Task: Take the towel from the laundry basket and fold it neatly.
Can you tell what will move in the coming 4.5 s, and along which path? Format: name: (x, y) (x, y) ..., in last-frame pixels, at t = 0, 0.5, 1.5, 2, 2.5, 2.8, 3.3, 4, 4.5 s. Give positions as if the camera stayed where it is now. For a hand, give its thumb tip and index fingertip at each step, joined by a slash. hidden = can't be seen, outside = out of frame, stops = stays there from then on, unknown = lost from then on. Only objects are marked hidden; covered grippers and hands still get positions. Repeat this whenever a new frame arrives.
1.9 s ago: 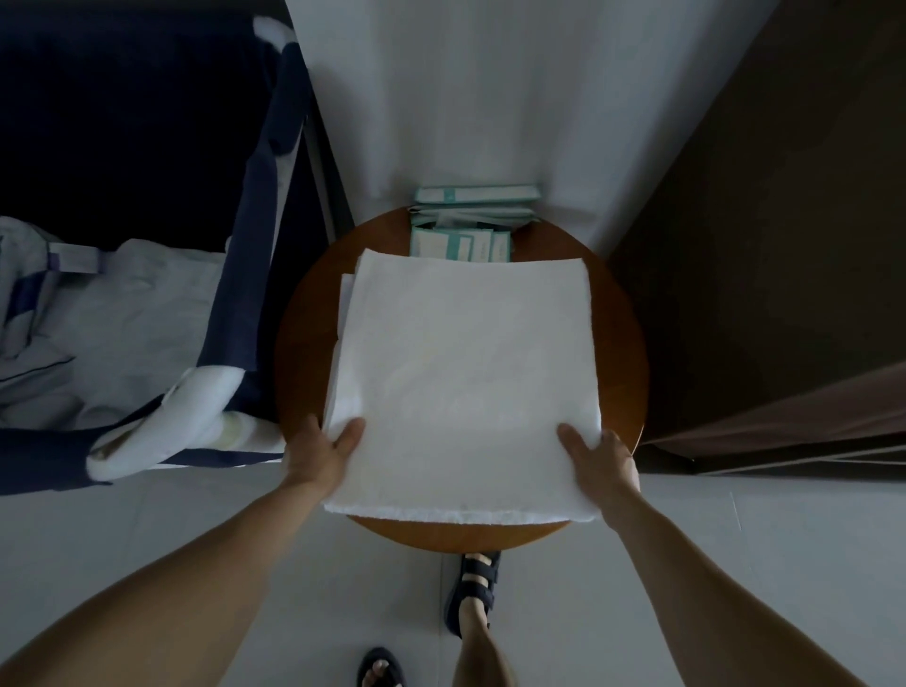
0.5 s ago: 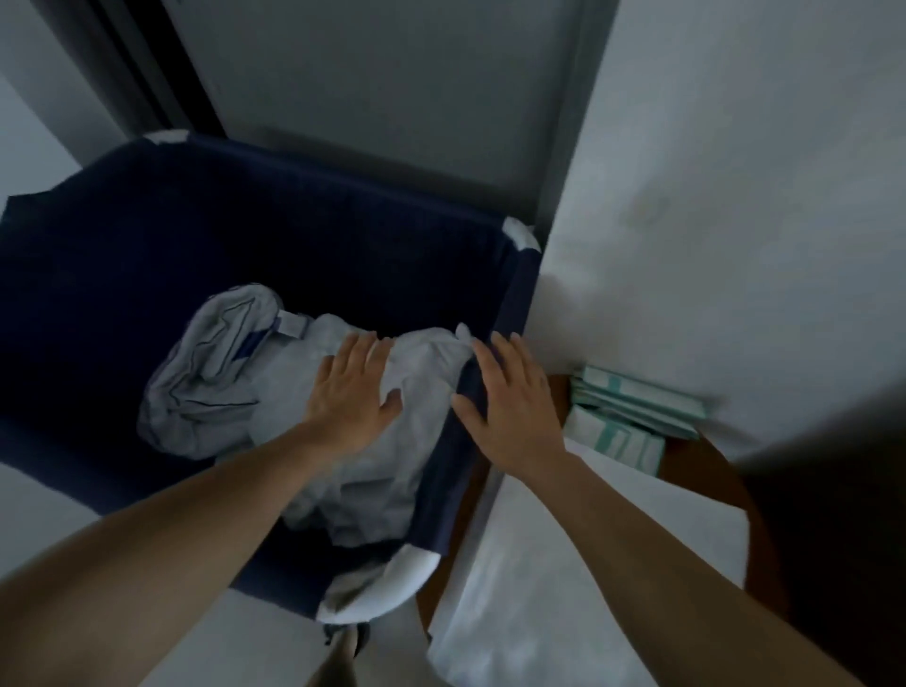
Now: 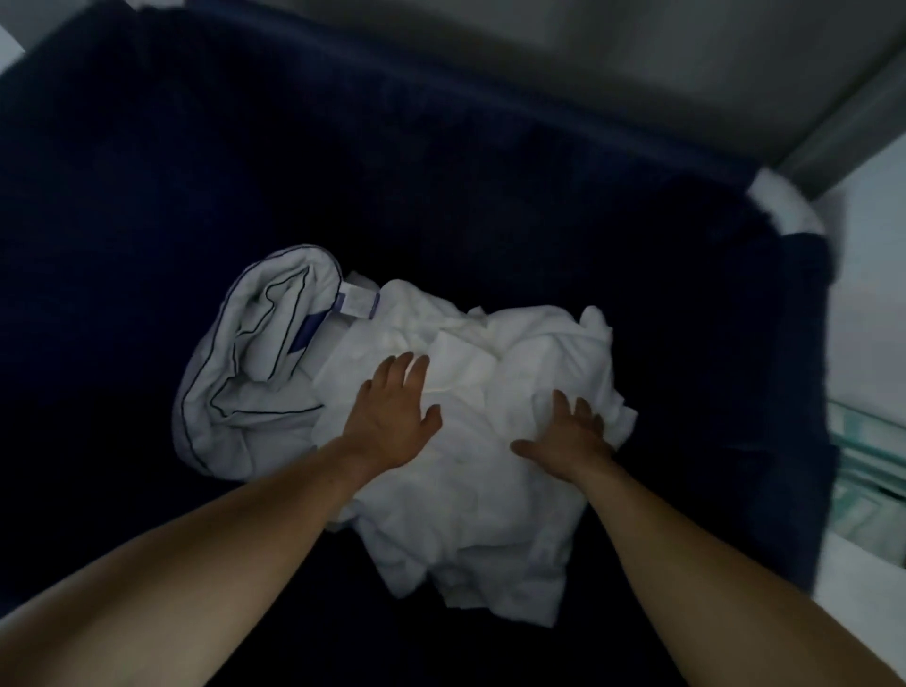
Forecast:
left hand: (438, 402)/(419, 350) (466, 423)/(454, 358) unknown
right hand: (507, 444)/(560, 385) (528, 464)/(538, 435) unknown

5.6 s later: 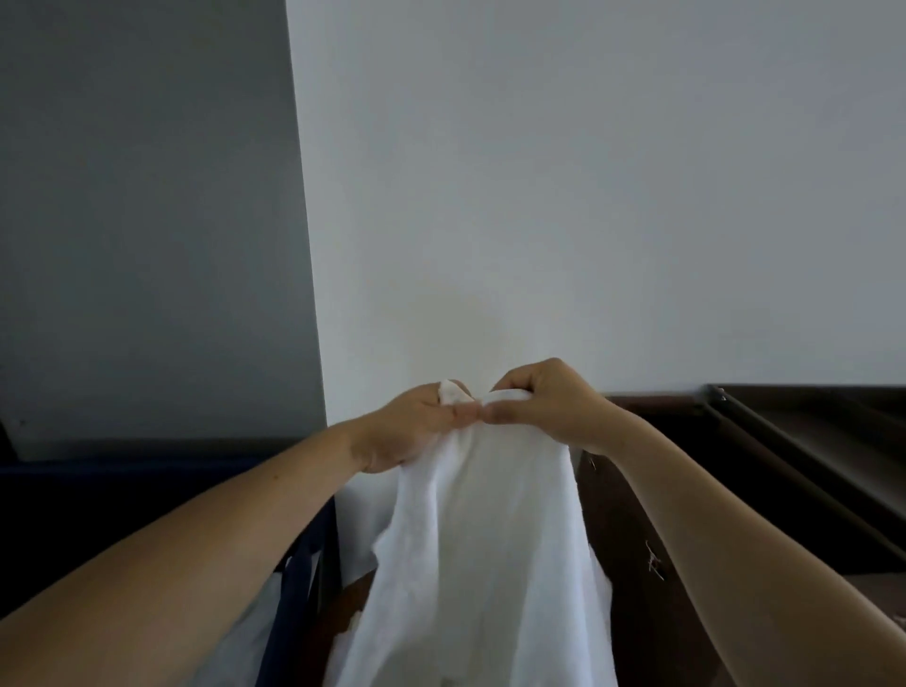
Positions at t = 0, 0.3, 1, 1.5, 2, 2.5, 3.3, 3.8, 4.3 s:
white towel: (488, 552) (475, 535) (507, 554) (515, 563) (497, 547) (513, 553) (474, 558) (465, 562) (465, 560)
left hand: (481, 401)/(485, 418) (458, 348)/(450, 359) (500, 422)/(491, 427) (488, 425)/(497, 409) (465, 386)/(454, 394) (511, 434)/(517, 436) (453, 398)/(435, 418) (475, 425)/(494, 433) (486, 422)/(511, 425)
right hand: (478, 412)/(488, 411) (498, 450)/(509, 447) (519, 432)/(523, 423) (528, 430)/(544, 430) (541, 447)/(551, 448) (516, 425)/(526, 419) (540, 412)/(537, 387) (488, 430)/(483, 421) (480, 434)/(494, 413)

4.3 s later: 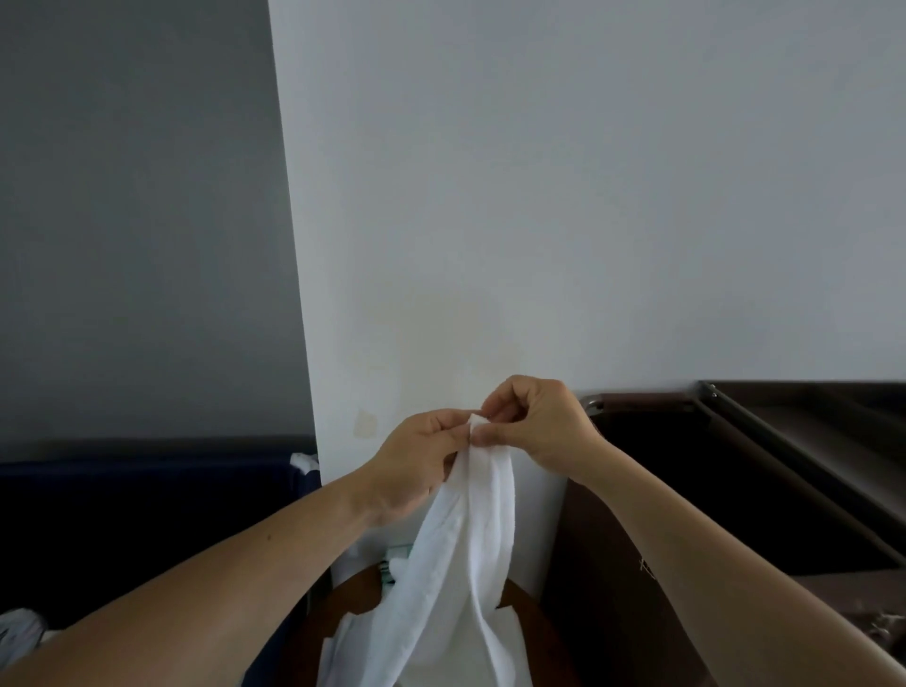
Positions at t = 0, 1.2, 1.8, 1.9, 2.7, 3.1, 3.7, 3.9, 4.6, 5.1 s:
white towel: (453, 567) (441, 459) (455, 446) (456, 447) (457, 484) (453, 499) (487, 546) (485, 545) (463, 527) (454, 527)
left hand: (474, 424)/(500, 426) (426, 209)/(426, 237) (416, 161)/(419, 200) (413, 172)/(417, 208) (367, 208)/(363, 239) (351, 252)/(349, 280) (428, 385)/(422, 390) (499, 423)/(476, 441) (388, 355)/(381, 378) (350, 380)/(345, 402)
right hand: (468, 436)/(483, 414) (468, 347)/(474, 350) (493, 337)/(501, 358) (503, 355)/(520, 376) (538, 425)/(542, 430) (556, 472)/(561, 454) (507, 401)/(522, 407) (478, 405)/(488, 407) (544, 460)/(554, 455) (603, 444)/(608, 451)

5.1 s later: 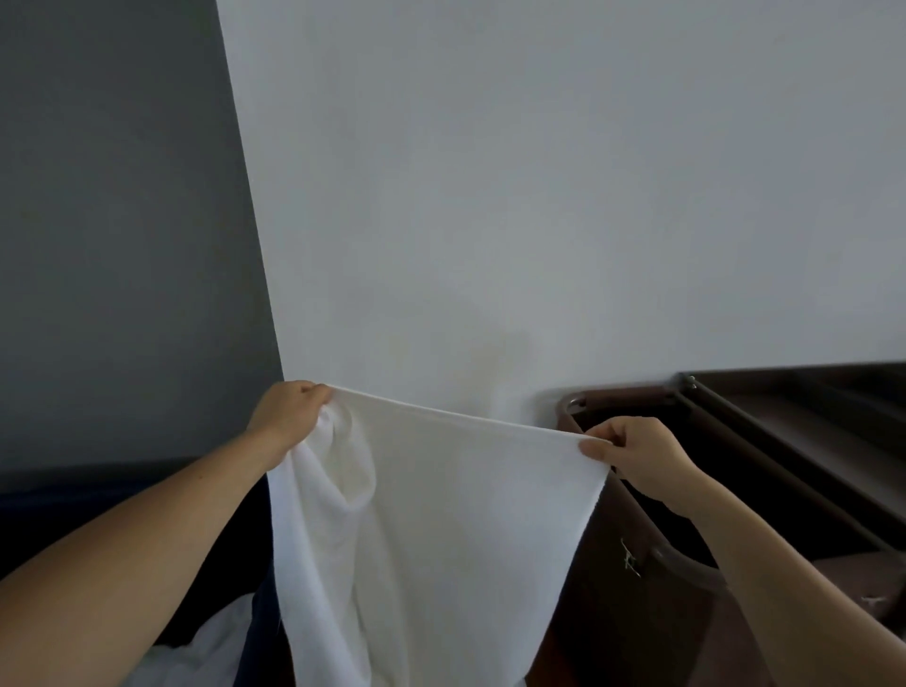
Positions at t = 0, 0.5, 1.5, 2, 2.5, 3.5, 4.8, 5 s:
white towel: (432, 538) (436, 556) (431, 611) (406, 561) (387, 480) (361, 498) (379, 445) (380, 449)
left hand: (321, 394)/(317, 415) (316, 410)/(307, 435) (468, 443)/(448, 489) (421, 395)/(408, 417) (350, 211)/(354, 239) (305, 244)/(308, 268) (177, 259)/(203, 284) (155, 262)/(191, 292)
right hand: (579, 444)/(584, 451) (601, 412)/(601, 426) (480, 436)/(463, 449) (486, 414)/(463, 404) (469, 443)/(469, 397) (489, 497)/(488, 490) (523, 246)/(521, 249) (529, 237)/(525, 241)

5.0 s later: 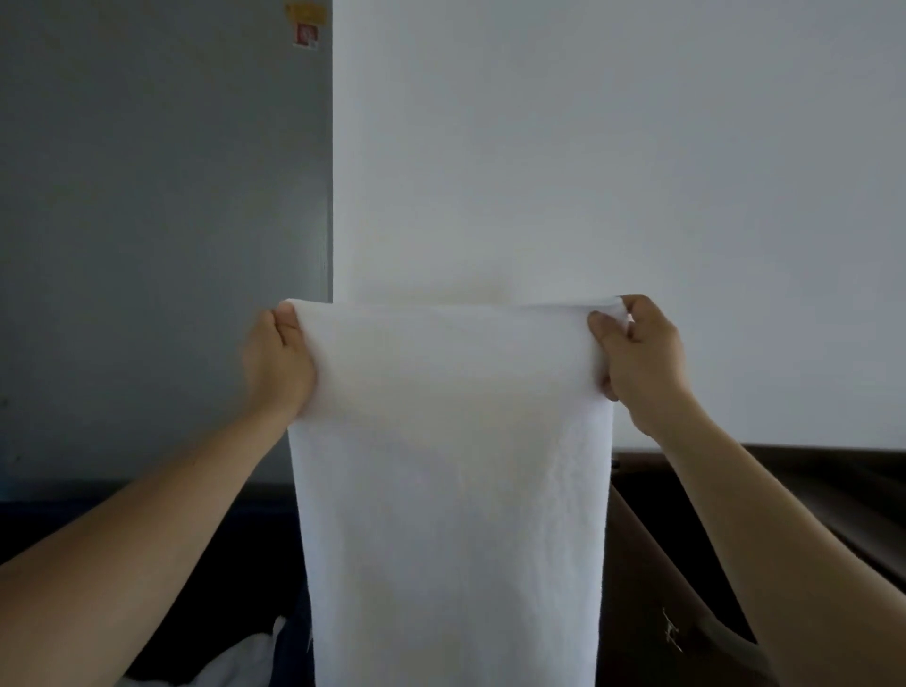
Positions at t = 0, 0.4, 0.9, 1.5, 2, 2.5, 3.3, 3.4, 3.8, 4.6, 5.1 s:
white towel: (453, 489) (463, 495) (463, 517) (464, 451) outside outside outside outside outside outside outside
left hand: (276, 306)/(295, 332) (316, 328)/(312, 351) (342, 332)/(341, 349) (333, 309)/(334, 312) (256, 536)/(270, 545) outside outside (360, 681)/(365, 680) (360, 685)/(343, 679) outside outside
right hand: (600, 310)/(599, 315) (628, 325)/(629, 336) (580, 365)/(588, 355) (576, 345)/(587, 346) (596, 563)/(602, 554) outside outside outside/(528, 686) outside/(543, 686) outside outside

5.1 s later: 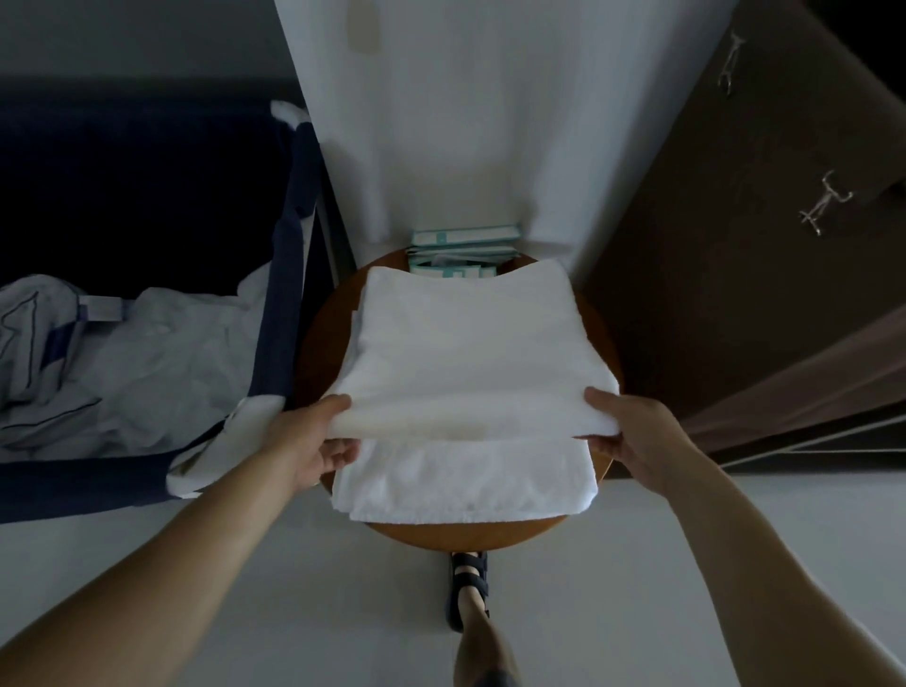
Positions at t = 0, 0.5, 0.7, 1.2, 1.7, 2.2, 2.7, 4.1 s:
white towel: (470, 368) (465, 376) (470, 400) stops
white towel: (184, 361) (184, 361) (184, 361) (184, 361) (184, 361) (184, 361) (184, 361) (152, 309)
left hand: (356, 403)/(350, 413) (343, 412)/(338, 405) (364, 473)/(361, 471) (351, 472)/(352, 488) (431, 431)/(405, 384) (427, 407)/(407, 366) (207, 271)/(170, 227) (144, 317)/(124, 258)
right hand: (580, 397)/(581, 403) (586, 414)/(601, 420) (572, 468)/(578, 468) (570, 472)/(576, 474) (509, 434)/(517, 386) (485, 408)/(504, 366) (245, 224)/(258, 178) (179, 264)/(187, 274)

